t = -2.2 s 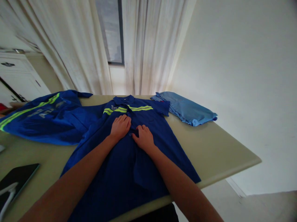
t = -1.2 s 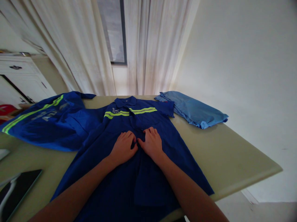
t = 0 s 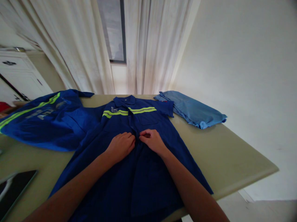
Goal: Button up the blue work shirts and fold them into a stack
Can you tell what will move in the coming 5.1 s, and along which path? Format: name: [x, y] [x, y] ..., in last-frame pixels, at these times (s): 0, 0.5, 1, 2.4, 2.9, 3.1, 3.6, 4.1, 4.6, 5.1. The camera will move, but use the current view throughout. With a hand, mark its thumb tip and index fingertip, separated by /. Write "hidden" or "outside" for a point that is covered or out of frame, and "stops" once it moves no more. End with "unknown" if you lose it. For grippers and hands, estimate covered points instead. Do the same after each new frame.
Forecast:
dark blue work shirt with reflective stripes: [134, 145] [134, 145] [134, 145] [133, 145] [133, 145] [133, 146] [133, 146] [132, 145] [131, 148] [132, 154]
left hand: [134, 141]/[133, 144] [134, 141]/[136, 142] [135, 141]/[136, 141] [134, 139]/[134, 138] [136, 138]/[134, 135] [135, 136]/[134, 133] [135, 135]/[131, 133] [133, 135]/[135, 134] [124, 151]/[128, 145] [135, 175]/[135, 171]
right hand: [140, 138]/[139, 136] [140, 140]/[139, 138] [139, 141]/[138, 140] [138, 140]/[136, 139] [136, 141]/[136, 140] [136, 140]/[134, 139] [134, 141]/[135, 138] [140, 134]/[138, 130] [142, 163]/[141, 158] [148, 157]/[143, 156]

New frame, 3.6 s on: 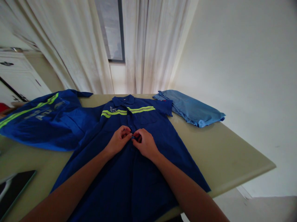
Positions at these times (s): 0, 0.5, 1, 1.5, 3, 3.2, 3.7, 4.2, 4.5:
dark blue work shirt with reflective stripes: [132, 144] [131, 143] [130, 147] [131, 152] [132, 155] stops
left hand: [133, 134]/[130, 131] [132, 133]/[134, 132] [123, 150]/[127, 144] [134, 172]/[134, 169] [133, 166]/[136, 162] [133, 166]/[135, 163] [134, 168]/[137, 167] [133, 167]/[136, 166] [131, 166]/[134, 165]
right hand: [133, 139]/[133, 136] [139, 132]/[137, 129] [141, 161]/[140, 156] [146, 155]/[142, 154] [140, 165]/[138, 160] [139, 166]/[139, 161] [139, 167]/[138, 162] [139, 165]/[138, 162] [138, 165]/[136, 162]

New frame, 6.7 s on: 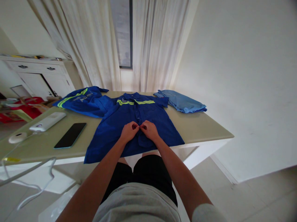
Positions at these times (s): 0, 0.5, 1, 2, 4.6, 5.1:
left hand: [138, 127]/[138, 128] [139, 126]/[138, 126] [140, 126]/[138, 123] [138, 129]/[141, 128] [137, 102]/[136, 102] [127, 98]/[126, 96]

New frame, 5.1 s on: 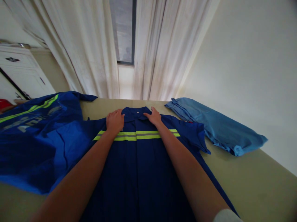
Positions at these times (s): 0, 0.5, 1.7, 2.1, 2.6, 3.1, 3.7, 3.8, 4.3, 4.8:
dark blue work shirt with reflective stripes: [138, 163] [138, 164] [140, 173] [134, 178] [136, 179] [136, 180] [139, 181] [139, 182] stops
left hand: [124, 115]/[123, 111] [126, 115]/[124, 110] [156, 135]/[158, 126] [163, 130]/[157, 125] [162, 128]/[165, 122] [174, 136]/[173, 128] [159, 114]/[164, 122] [164, 116]/[166, 124] [183, 134]/[178, 121] [172, 134]/[168, 134]
right hand: [144, 112]/[151, 107] [147, 112]/[147, 109] [184, 128]/[188, 125] [191, 137]/[199, 136] [200, 135]/[200, 136] [202, 137]/[201, 133] [184, 154]/[176, 151] [182, 156]/[174, 151] [175, 157]/[172, 154] [175, 156]/[172, 153]

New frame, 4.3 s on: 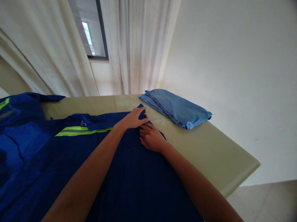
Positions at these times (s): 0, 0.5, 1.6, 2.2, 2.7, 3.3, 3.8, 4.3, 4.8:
dark blue work shirt with reflective stripes: [108, 165] [108, 165] [108, 161] [106, 169] [104, 178] [97, 174] [108, 173] [106, 176] [103, 172]
left hand: [147, 119]/[145, 109] [138, 120]/[136, 121] [146, 114]/[143, 108] unknown
right hand: [140, 139]/[139, 137] [140, 138]/[140, 136] [142, 135]/[143, 133] [141, 133]/[143, 125] [131, 132]/[133, 124] [87, 130]/[88, 121] [88, 127]/[92, 124] [90, 119]/[90, 116] [87, 129]/[89, 122]

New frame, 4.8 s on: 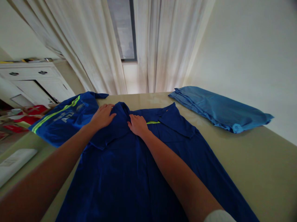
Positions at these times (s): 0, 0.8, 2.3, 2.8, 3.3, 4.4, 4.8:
dark blue work shirt with reflective stripes: [142, 160] [139, 159] [146, 169] [146, 180] [146, 180] [145, 177] [146, 177]
left hand: [115, 114]/[113, 106] [111, 112]/[113, 113] unknown
right hand: [128, 122]/[129, 116] [126, 122]/[128, 120] outside outside [246, 215]/[241, 214] [123, 125]/[125, 124] [124, 124]/[127, 120]

